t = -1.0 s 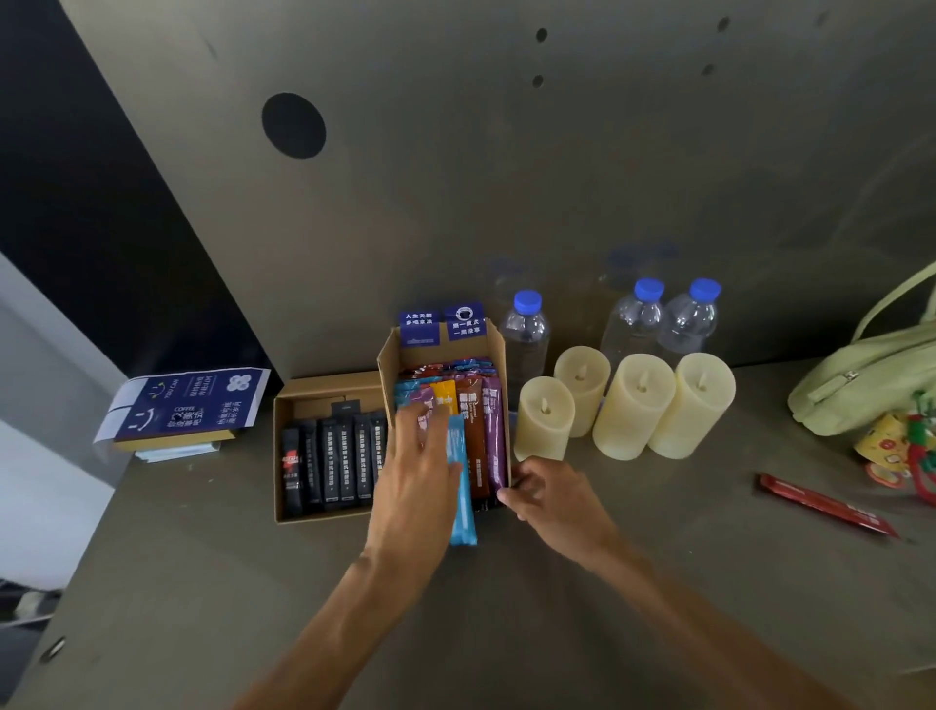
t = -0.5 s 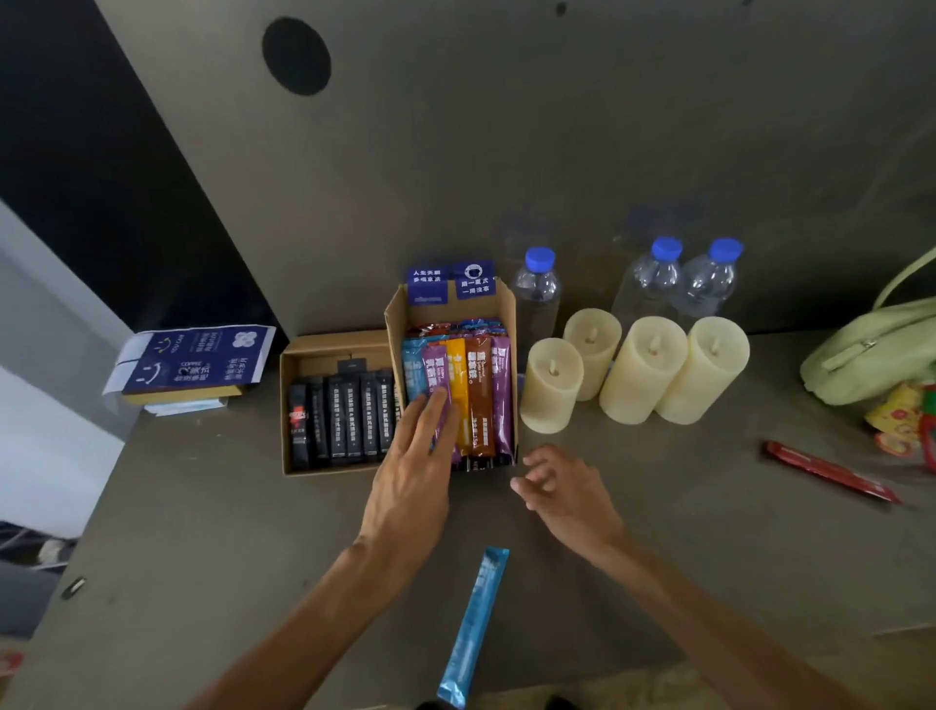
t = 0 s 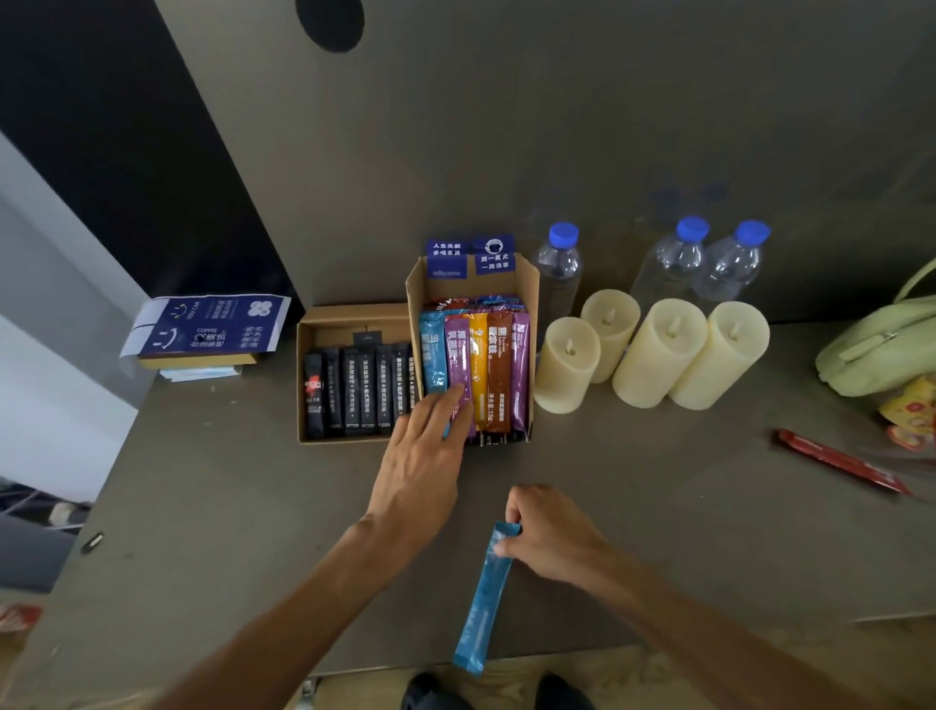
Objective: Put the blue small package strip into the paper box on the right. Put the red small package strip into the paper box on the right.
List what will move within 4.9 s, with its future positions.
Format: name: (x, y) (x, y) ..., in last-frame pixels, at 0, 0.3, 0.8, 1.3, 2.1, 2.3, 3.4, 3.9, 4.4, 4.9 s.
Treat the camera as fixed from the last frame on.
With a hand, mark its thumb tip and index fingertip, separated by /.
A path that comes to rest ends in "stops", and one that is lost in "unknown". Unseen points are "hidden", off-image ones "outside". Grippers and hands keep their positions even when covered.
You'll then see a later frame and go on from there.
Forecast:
light blue stick packet: (487, 597) (495, 518) (478, 388) (475, 379) (477, 374) stops
red stick packet: (841, 461) (841, 461) (841, 461) (841, 461) (841, 461) (841, 461) (791, 469) (645, 396) (504, 377) (500, 377)
left hand: (442, 466)/(462, 410) (443, 483)/(456, 440) (436, 485)/(463, 432) (453, 460)/(479, 405) (471, 496)/(501, 439) (566, 487)/(597, 454) (775, 482)/(778, 483) (633, 444)/(634, 440) (495, 416)/(492, 407) (500, 409)/(491, 404)
right hand: (492, 548)/(508, 525) (503, 471)/(515, 463) (473, 341)/(483, 329) (476, 364)/(467, 318) (531, 389)/(529, 361) (646, 427)/(648, 415) (828, 471)/(812, 440) (647, 388)/(644, 381) (495, 372)/(506, 354) (507, 378)/(531, 370)

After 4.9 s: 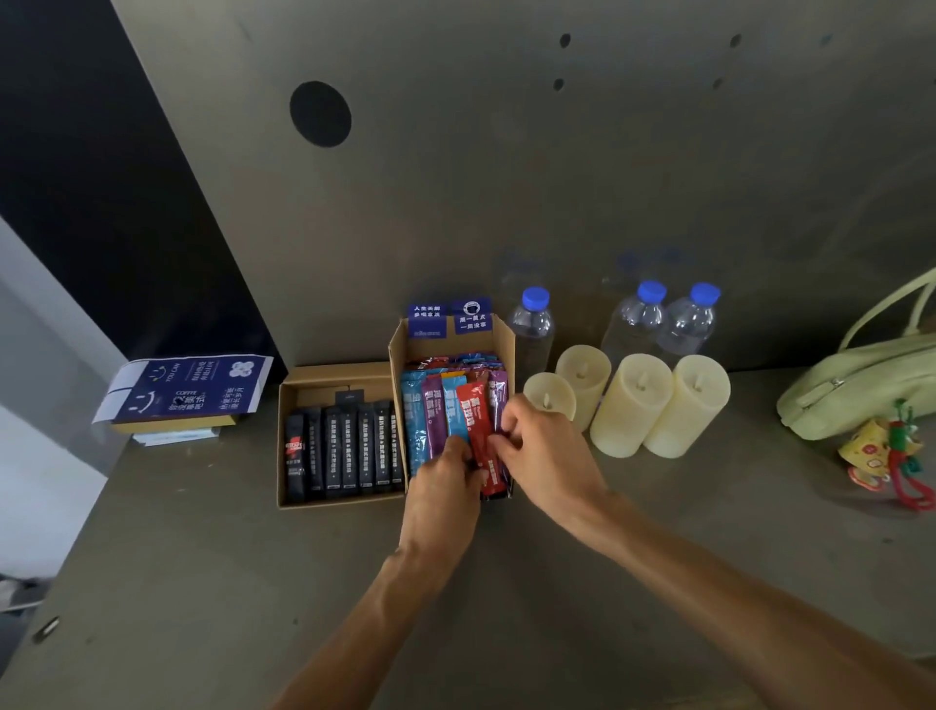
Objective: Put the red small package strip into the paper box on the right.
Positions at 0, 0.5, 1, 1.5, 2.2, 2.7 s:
left hand: (481, 466)/(472, 462) (477, 478)/(477, 421) (491, 488)/(478, 417) (488, 478)/(478, 417) (485, 482)/(476, 420) (469, 488)/(461, 432)
right hand: (487, 436)/(509, 428) (485, 468)/(508, 448) (487, 460)/(504, 432) (483, 483)/(498, 413) (485, 482)/(499, 414) (491, 485)/(510, 439)

